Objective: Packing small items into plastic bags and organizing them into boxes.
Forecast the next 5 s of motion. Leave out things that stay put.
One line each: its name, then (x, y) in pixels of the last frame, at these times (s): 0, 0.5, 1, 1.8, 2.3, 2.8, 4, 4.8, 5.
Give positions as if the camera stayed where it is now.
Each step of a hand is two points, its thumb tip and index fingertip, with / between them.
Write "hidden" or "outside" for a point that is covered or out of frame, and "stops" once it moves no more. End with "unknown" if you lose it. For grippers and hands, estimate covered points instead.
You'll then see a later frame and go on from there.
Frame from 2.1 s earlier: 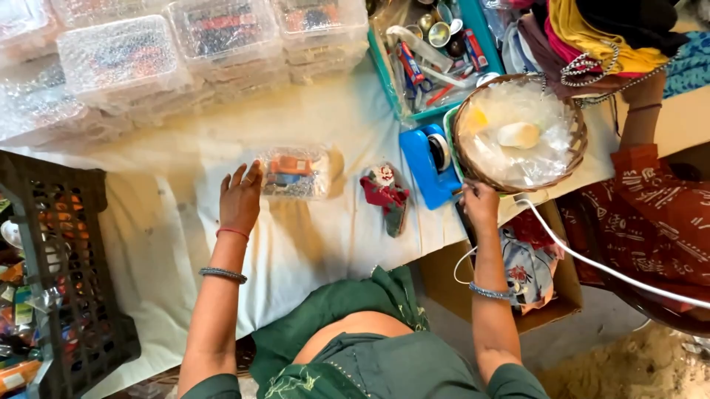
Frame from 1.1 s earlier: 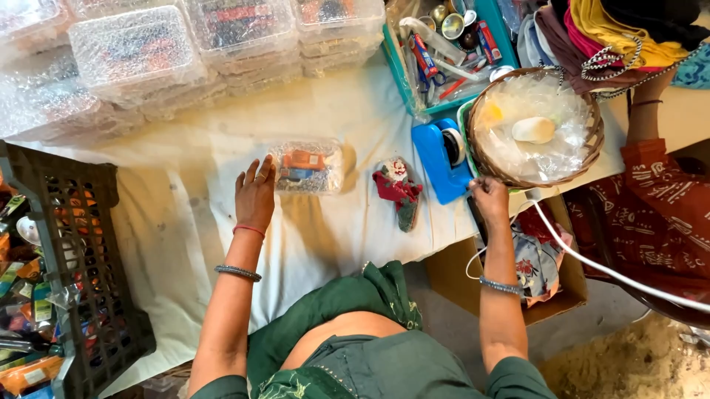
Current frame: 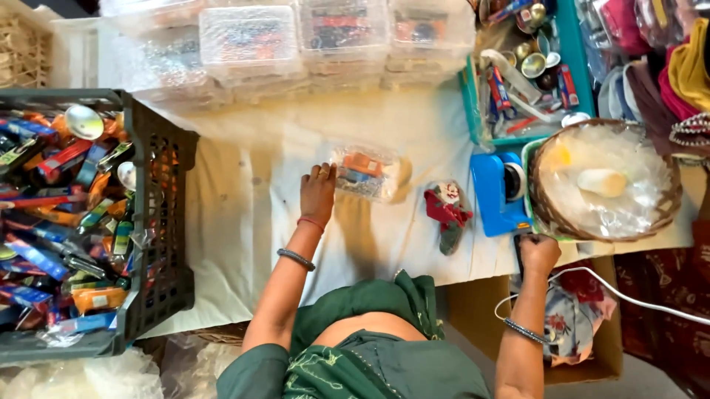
left hand: (328, 181)/(333, 164) (330, 185)/(335, 168) (333, 182)/(337, 164) (335, 183)/(341, 175) (335, 181)/(341, 174) (339, 179)/(341, 177) (349, 188)/(345, 176) stops
right hand: (525, 234)/(531, 234) (529, 237)/(543, 240) (458, 222)/(461, 225) (366, 162)/(369, 172) (365, 170)/(364, 171) (369, 168)/(370, 169) (366, 173)/(365, 173) (371, 179)/(375, 176) (356, 187)/(354, 163)

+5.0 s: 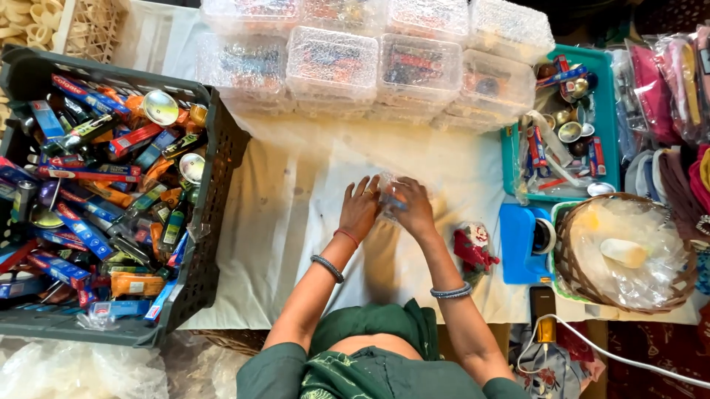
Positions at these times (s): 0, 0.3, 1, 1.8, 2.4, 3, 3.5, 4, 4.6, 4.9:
left hand: (380, 206)/(378, 192) (375, 210)/(377, 192) (372, 218)/(370, 193) (366, 211)/(369, 193) (360, 205)/(365, 186) (367, 208)/(369, 196) stops
right hand: (389, 208)/(392, 185) (378, 217)/(378, 186) (376, 214)/(377, 187) (373, 209)/(372, 187) (408, 240)/(411, 222) (540, 276)/(542, 271) (533, 262)/(533, 262) (542, 279)/(541, 280) (527, 281)/(523, 281) (526, 288)/(527, 287)

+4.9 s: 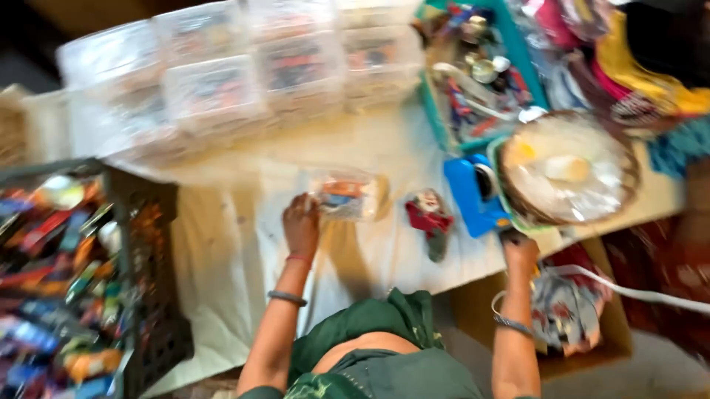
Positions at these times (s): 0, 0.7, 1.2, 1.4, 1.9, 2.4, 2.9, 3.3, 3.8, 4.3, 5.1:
clear plastic box of toiletries in bubble wrap: (343, 195) (339, 195) (338, 193) (338, 191) (341, 192) (340, 189) (329, 193) (334, 203) (337, 197) stops
left hand: (315, 208)/(313, 201) (317, 212)/(314, 201) (316, 211)/(313, 199) (315, 210)/(313, 199) (312, 209)/(313, 198) (316, 206)/(315, 194) (309, 223)/(303, 206) (319, 235)/(306, 216) (321, 224)/(314, 212) (326, 218)/(321, 208) (321, 220)/(315, 209)
right hand: (505, 236)/(507, 234) (325, 185)/(329, 186) (323, 186)/(330, 184) (328, 186)/(334, 183) (354, 189)/(360, 190) (358, 209)/(373, 182) (352, 206)/(357, 183) (355, 217)/(365, 188) (357, 212)/(367, 187) (510, 217)/(515, 214) (509, 210)/(511, 209)

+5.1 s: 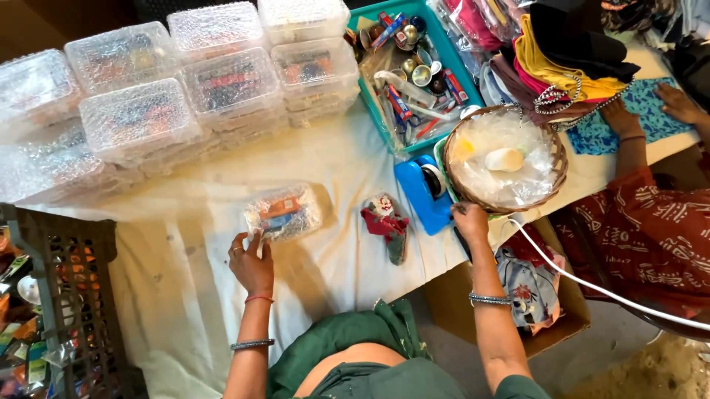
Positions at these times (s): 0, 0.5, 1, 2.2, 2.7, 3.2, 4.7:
clear plastic box of toiletries in bubble wrap: (283, 214) (283, 213) (283, 213) (269, 217) (279, 214) (282, 212) (267, 216)
left hand: (267, 242)/(259, 232) (267, 242)/(259, 230) (266, 243)/(258, 230) (256, 249)/(246, 237) (268, 255)/(255, 236) (264, 260)/(254, 240) (255, 241)/(243, 233)
right hand: (451, 206)/(453, 204) (453, 209)/(454, 208) (465, 218)/(466, 222) (356, 219)/(358, 219) (262, 225)/(266, 220) (263, 224)/(270, 218) (278, 233)/(280, 226)

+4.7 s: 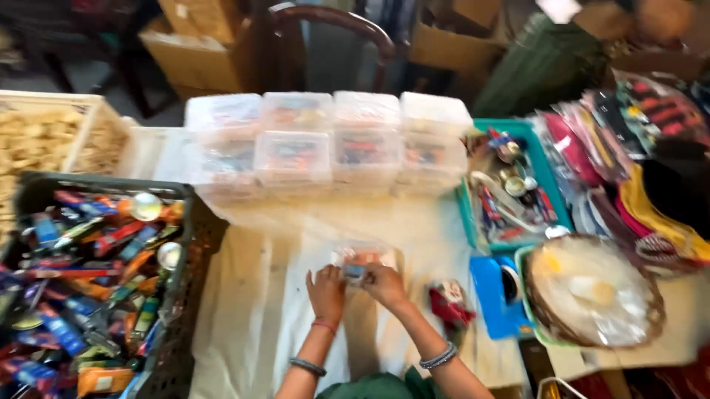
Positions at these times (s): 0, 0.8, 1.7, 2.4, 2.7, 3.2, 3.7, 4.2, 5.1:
clear plastic box of toiletries in bubble wrap: (363, 264) (377, 267) (377, 270) (377, 269) (377, 270) (376, 265) (377, 266) stops
left hand: (345, 281)/(340, 270) (354, 285)/(351, 275) stops
right hand: (364, 283)/(368, 278) (368, 282)/(374, 280) (548, 358)/(548, 357) (542, 338)/(542, 339) (550, 363)/(548, 361) (539, 358)/(549, 367) (388, 299)/(393, 297) (364, 280)/(367, 274) (367, 273)/(377, 265)

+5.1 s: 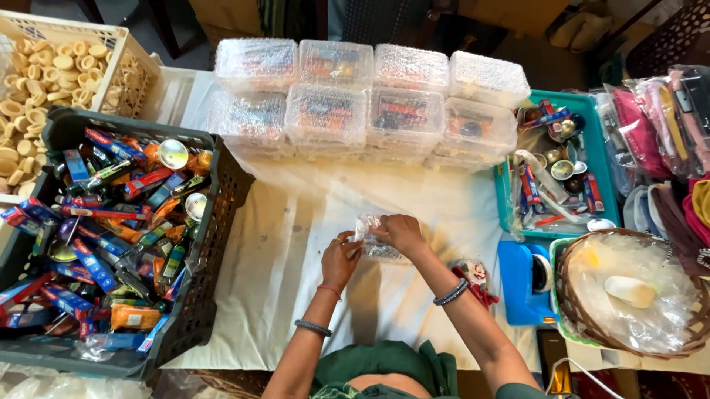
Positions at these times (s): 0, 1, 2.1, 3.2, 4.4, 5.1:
clear plastic box of toiletries in bubble wrap: (385, 237) (386, 228) (388, 234) (385, 222) (386, 219) (387, 230)
left hand: (361, 249)/(362, 242) (360, 238)/(342, 216) (360, 241)/(352, 224) (382, 225)/(379, 204) (378, 229)/(378, 204) (371, 228)/(370, 204)
right hand: (376, 239)/(386, 231) (412, 246)/(421, 225) (415, 252)/(416, 239) (387, 222)/(394, 202) (387, 222)/(395, 201) (402, 236)/(412, 222)

